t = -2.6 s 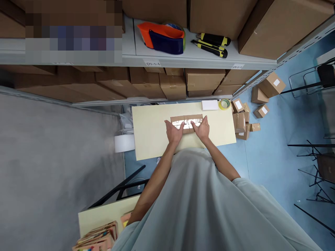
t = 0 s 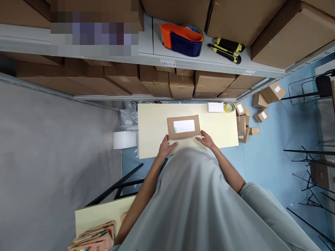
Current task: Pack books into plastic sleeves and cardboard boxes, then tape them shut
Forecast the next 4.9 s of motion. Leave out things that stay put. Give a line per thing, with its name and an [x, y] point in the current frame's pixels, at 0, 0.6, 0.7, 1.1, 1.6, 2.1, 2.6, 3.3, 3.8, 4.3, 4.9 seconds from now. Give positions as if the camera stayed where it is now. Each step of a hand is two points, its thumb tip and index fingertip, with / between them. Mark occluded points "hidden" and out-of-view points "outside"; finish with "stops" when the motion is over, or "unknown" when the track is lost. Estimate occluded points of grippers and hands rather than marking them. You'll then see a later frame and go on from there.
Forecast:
small taped cardboard box: [184, 127] [179, 131] [178, 131] [179, 132] [179, 132] [179, 132] [178, 132] [179, 133] [179, 132] [189, 131] [184, 130]
left hand: [177, 141]/[170, 133] [164, 132]/[162, 129] [164, 132]/[161, 129] [181, 145]/[180, 132] [179, 147]/[175, 131] [180, 147]/[178, 131] stops
right hand: [195, 137]/[198, 130] [193, 128]/[195, 128] [193, 128]/[194, 127] [181, 141]/[178, 132] [182, 141]/[183, 130] [179, 139]/[180, 129] [181, 140]/[180, 131] [183, 139]/[183, 129] [195, 135]/[197, 128] [209, 133]/[211, 128] [196, 135]/[198, 124]

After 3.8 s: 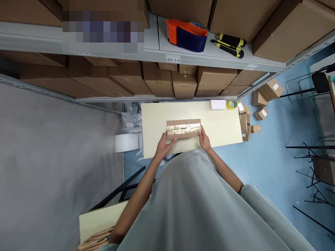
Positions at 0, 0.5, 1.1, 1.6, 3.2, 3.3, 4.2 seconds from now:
small taped cardboard box: [184, 129] [194, 127] [191, 124] [185, 124] [201, 123] [198, 121] [196, 123]
right hand: [200, 131]/[202, 125] [214, 128]/[215, 124] [203, 128]/[204, 119] [190, 136]/[188, 125] [214, 120]/[214, 116] [213, 119]/[210, 116] [214, 119]/[211, 122]

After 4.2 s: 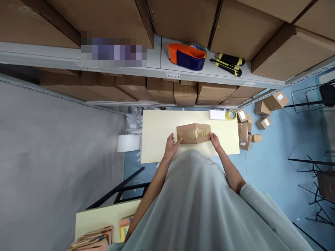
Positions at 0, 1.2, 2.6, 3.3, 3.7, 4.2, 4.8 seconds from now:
small taped cardboard box: [194, 134] [188, 129] [172, 130] [191, 137] [192, 139] [214, 133] [242, 132]
left hand: [182, 138]/[178, 132] [191, 144]/[186, 132] [162, 137]/[160, 132] [181, 148]/[177, 141] [188, 150]/[180, 139] [233, 137]/[228, 127] [262, 126]/[262, 121]
right hand: [211, 131]/[209, 133] [192, 141]/[191, 131] [190, 133]/[190, 132] [206, 143]/[208, 137] [213, 144]/[214, 138] [251, 146]/[245, 142] [268, 146]/[263, 143]

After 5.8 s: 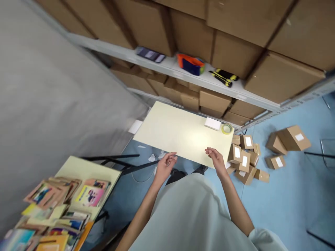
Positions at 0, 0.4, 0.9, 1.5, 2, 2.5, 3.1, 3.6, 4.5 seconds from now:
thin orange book: [51, 245] [51, 245] [51, 245] [51, 245] outside outside [51, 216] [124, 156] [160, 129]
left hand: [176, 158]/[176, 155] [92, 192]/[99, 183] [19, 250]/[29, 240] outside outside outside outside/[2, 224] [90, 172]/[107, 167] [141, 130]/[147, 129]
right hand: [209, 150]/[206, 149] [107, 172]/[119, 167] [0, 224]/[31, 214] outside outside outside [29, 236]/[59, 224] [116, 173]/[127, 170] [159, 133]/[164, 135]

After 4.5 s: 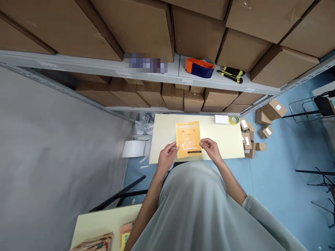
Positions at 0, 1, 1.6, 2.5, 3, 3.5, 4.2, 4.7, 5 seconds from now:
thin orange book: [188, 139] [178, 130] [186, 136] [193, 135] [191, 136] [193, 130] [195, 135] [197, 138] [194, 132]
left hand: [179, 147]/[178, 144] [179, 138]/[179, 136] [178, 133]/[181, 134] [187, 136]/[186, 132] [186, 136]/[186, 135] [190, 135]/[191, 132] [187, 136]/[184, 137] [185, 135]/[187, 136] [186, 133]/[185, 133]
right hand: [200, 143]/[200, 143] [179, 142]/[178, 138] [195, 136]/[195, 135] [200, 131]/[207, 138] [200, 133]/[204, 140] [193, 135]/[195, 131] [204, 128]/[199, 131] [204, 134]/[202, 133] [202, 131]/[201, 132]

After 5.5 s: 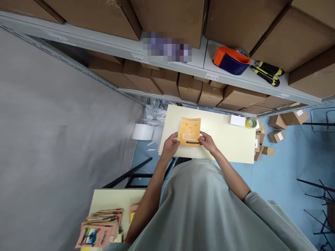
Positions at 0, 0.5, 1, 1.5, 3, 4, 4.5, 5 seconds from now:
thin orange book: [189, 132] [175, 119] stops
translucent plastic sleeve film: [158, 135] [158, 135] [182, 144] [182, 143] [209, 144] [202, 142] stops
left hand: [178, 142]/[178, 133] [165, 128]/[163, 123] [161, 140]/[160, 137] [161, 141]/[162, 142] [205, 144]/[205, 145] [190, 142]/[189, 142] [170, 136]/[170, 135] [169, 121]/[169, 119]
right hand: [198, 139]/[197, 133] [182, 124]/[181, 123] [201, 140]/[203, 139] [202, 143]/[201, 144] [246, 145]/[247, 146] [209, 145]/[207, 145] [188, 134]/[187, 133] [179, 130]/[179, 127]

